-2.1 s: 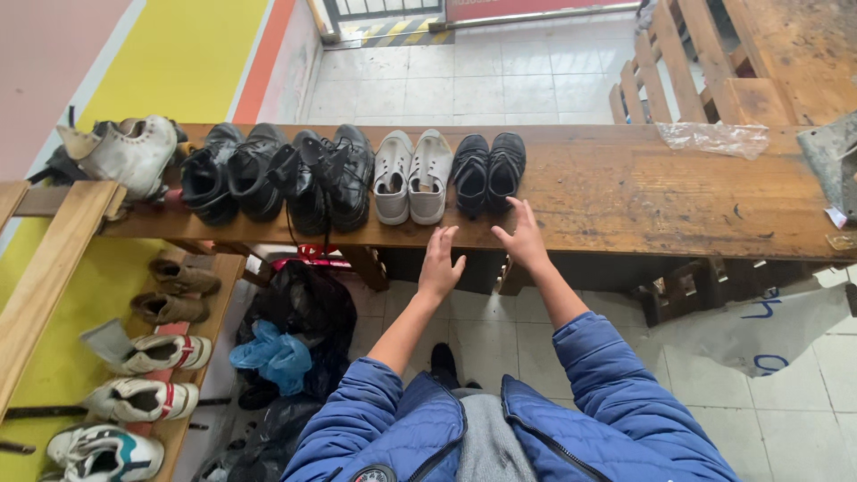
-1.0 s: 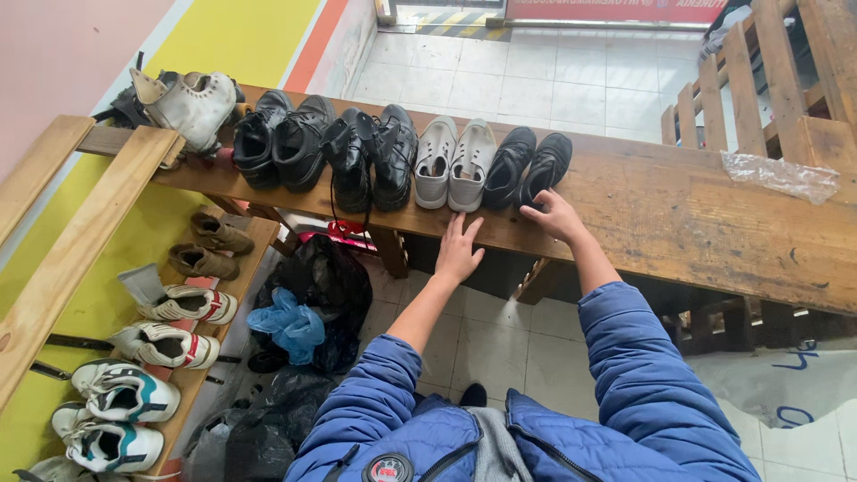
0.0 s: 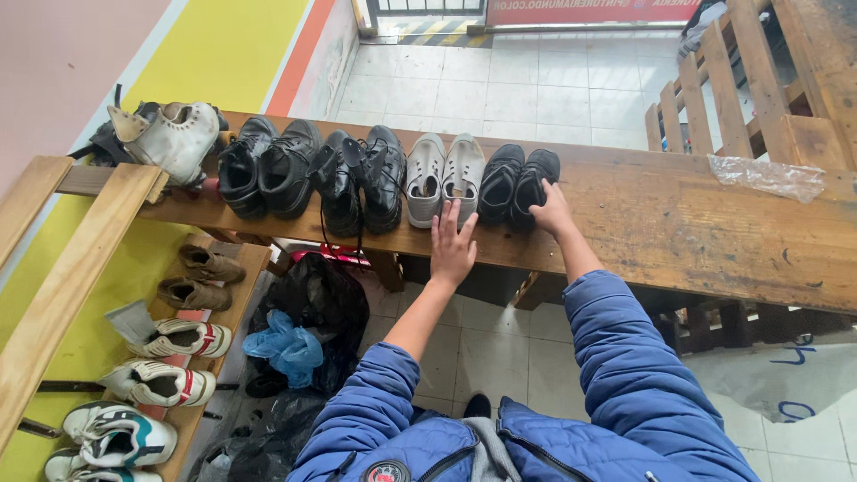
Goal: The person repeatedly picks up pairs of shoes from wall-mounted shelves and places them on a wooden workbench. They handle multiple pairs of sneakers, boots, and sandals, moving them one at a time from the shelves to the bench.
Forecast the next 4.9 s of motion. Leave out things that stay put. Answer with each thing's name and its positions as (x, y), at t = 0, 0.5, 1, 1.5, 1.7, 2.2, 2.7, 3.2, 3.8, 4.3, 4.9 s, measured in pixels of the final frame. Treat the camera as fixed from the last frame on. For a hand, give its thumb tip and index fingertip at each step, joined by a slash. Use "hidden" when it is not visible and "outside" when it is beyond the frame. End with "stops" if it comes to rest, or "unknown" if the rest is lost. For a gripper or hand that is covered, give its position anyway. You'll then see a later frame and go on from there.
small black shoe: (536, 185) (525, 184) (514, 192) stops
left hand: (474, 242)/(476, 214) (455, 220)/(462, 189) (359, 296)/(342, 273) (201, 449)/(174, 440) outside outside outside outside outside outside outside
right hand: (530, 206)/(542, 177) (516, 202)/(529, 176) (439, 189)/(448, 160) (251, 326)/(240, 301) (189, 387)/(171, 367) outside outside outside outside outside outside

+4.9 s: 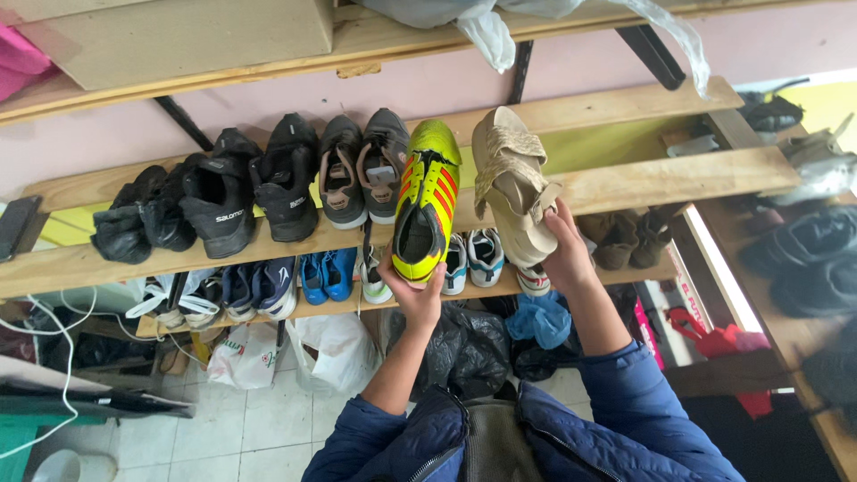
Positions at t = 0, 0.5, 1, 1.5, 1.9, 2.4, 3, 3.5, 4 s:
neon yellow soccer shoe: (426, 201) (485, 239) (579, 296) (675, 436) outside outside outside outside outside
beige strappy sandal: (514, 185) (554, 239) (636, 337) outside outside outside outside outside outside
left hand: (450, 261)/(395, 242) (499, 306)/(448, 272) (584, 385)/(536, 328) outside/(626, 463) outside outside outside outside outside
right hand: (550, 214)/(554, 193) (569, 287)/(575, 256) (637, 387)/(657, 361) outside outside outside outside outside outside

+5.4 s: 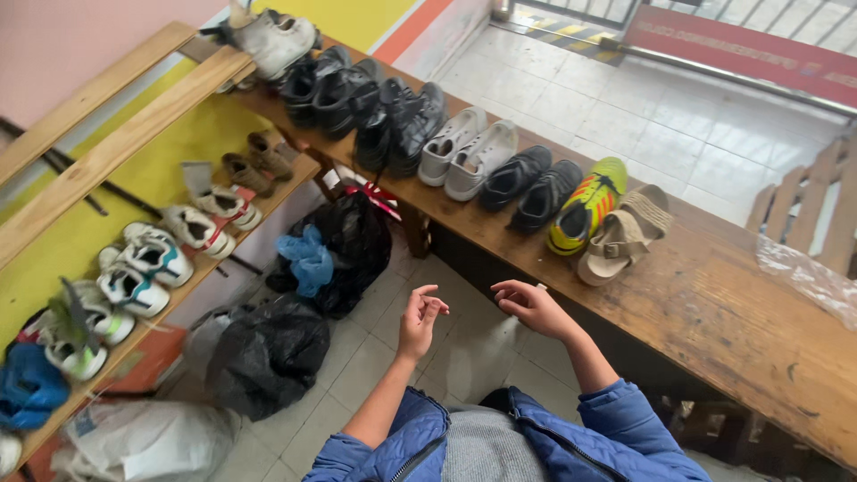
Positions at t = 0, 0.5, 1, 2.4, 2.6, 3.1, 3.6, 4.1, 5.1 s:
left hand: (435, 300)/(435, 288) (298, 367)/(307, 357) (209, 424)/(214, 413) outside outside outside outside outside outside
right hand: (501, 305)/(492, 290) (364, 344)/(352, 331) (248, 392)/(234, 386) outside outside outside outside outside outside

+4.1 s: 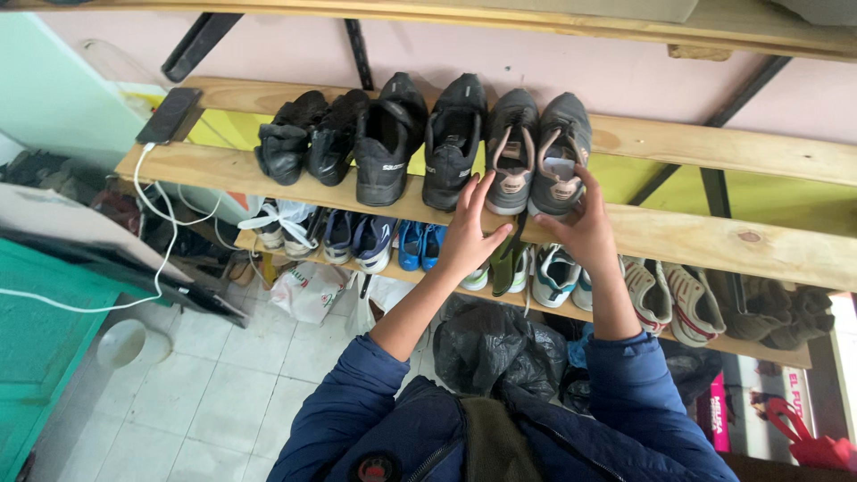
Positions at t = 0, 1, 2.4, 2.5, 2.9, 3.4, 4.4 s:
gray sneaker with pink lining: (510, 151) (525, 165) (716, 367) (734, 377) (742, 417) outside outside
gray sneaker with pink lining: (561, 157) (595, 171) (799, 419) (815, 438) outside outside outside
left hand: (509, 227)/(493, 172) (529, 253)/(504, 226) (699, 457)/(684, 430) (707, 465)/(695, 431) (680, 480)/(678, 437) outside outside
right hand: (525, 217)/(572, 161) (559, 260)/(611, 236) outside outside outside outside outside

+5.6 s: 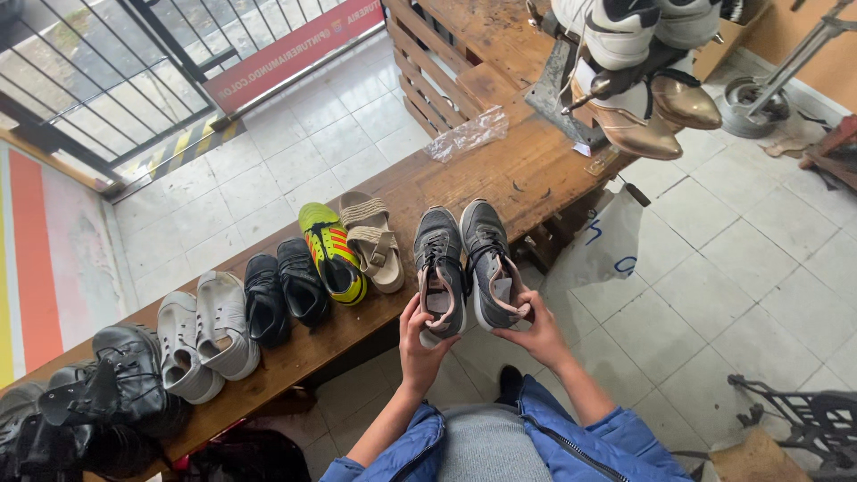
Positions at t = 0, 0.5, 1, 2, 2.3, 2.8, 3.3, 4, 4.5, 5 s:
gray sneaker with pink lining: (441, 273) (433, 239) (409, 213) (414, 217) stops
gray sneaker with pink lining: (491, 265) (476, 224) (444, 202) (448, 198) (448, 198) (448, 198) (448, 198) hidden hidden hidden
left hand: (459, 336)/(431, 319) (472, 281)/(445, 273) (454, 248)/(429, 241) (444, 273)/(416, 253) (432, 334)/(414, 323) (380, 464)/(377, 459) outside outside outside outside
right hand: (495, 332)/(519, 309) (501, 273)/(513, 246) (464, 238)/(472, 208) (474, 233)/(471, 200) (469, 252)/(468, 234) (418, 385)/(423, 388) outside outside outside outside

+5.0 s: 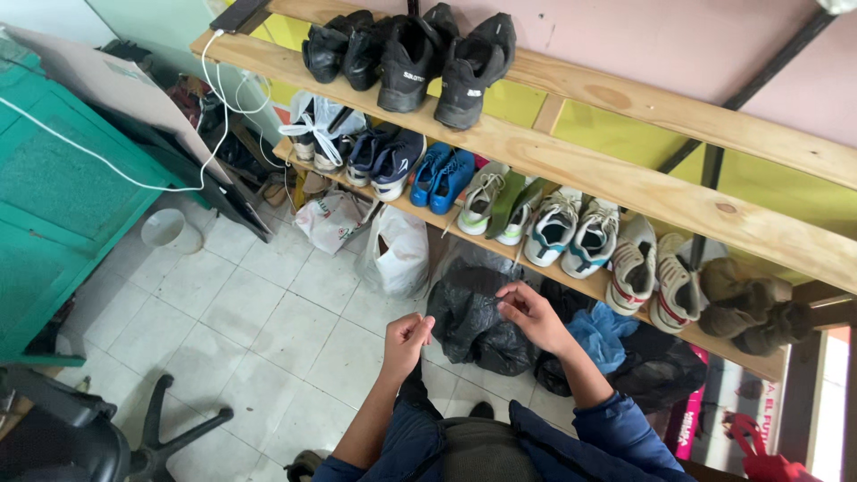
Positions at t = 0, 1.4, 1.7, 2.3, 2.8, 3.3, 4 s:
black Salomon trail shoe: (414, 59) (418, 53) (418, 38) (428, 137) (509, 253) (579, 375) (605, 476)
black Salomon trail shoe: (473, 71) (484, 85) (494, 74) (509, 187) (576, 318) (611, 462) outside
left hand: (434, 317)/(425, 346) (416, 97)/(392, 50) (415, 100)/(389, 61) (414, 201)/(383, 173) (468, 308)/(452, 268) (512, 406)/(523, 360) (528, 451)/(569, 429)
right hand: (499, 308)/(497, 297) (425, 107)/(466, 65) (431, 107)/(467, 87) (435, 229)/(470, 227) (486, 341)/(519, 363) (514, 449)/outside outside

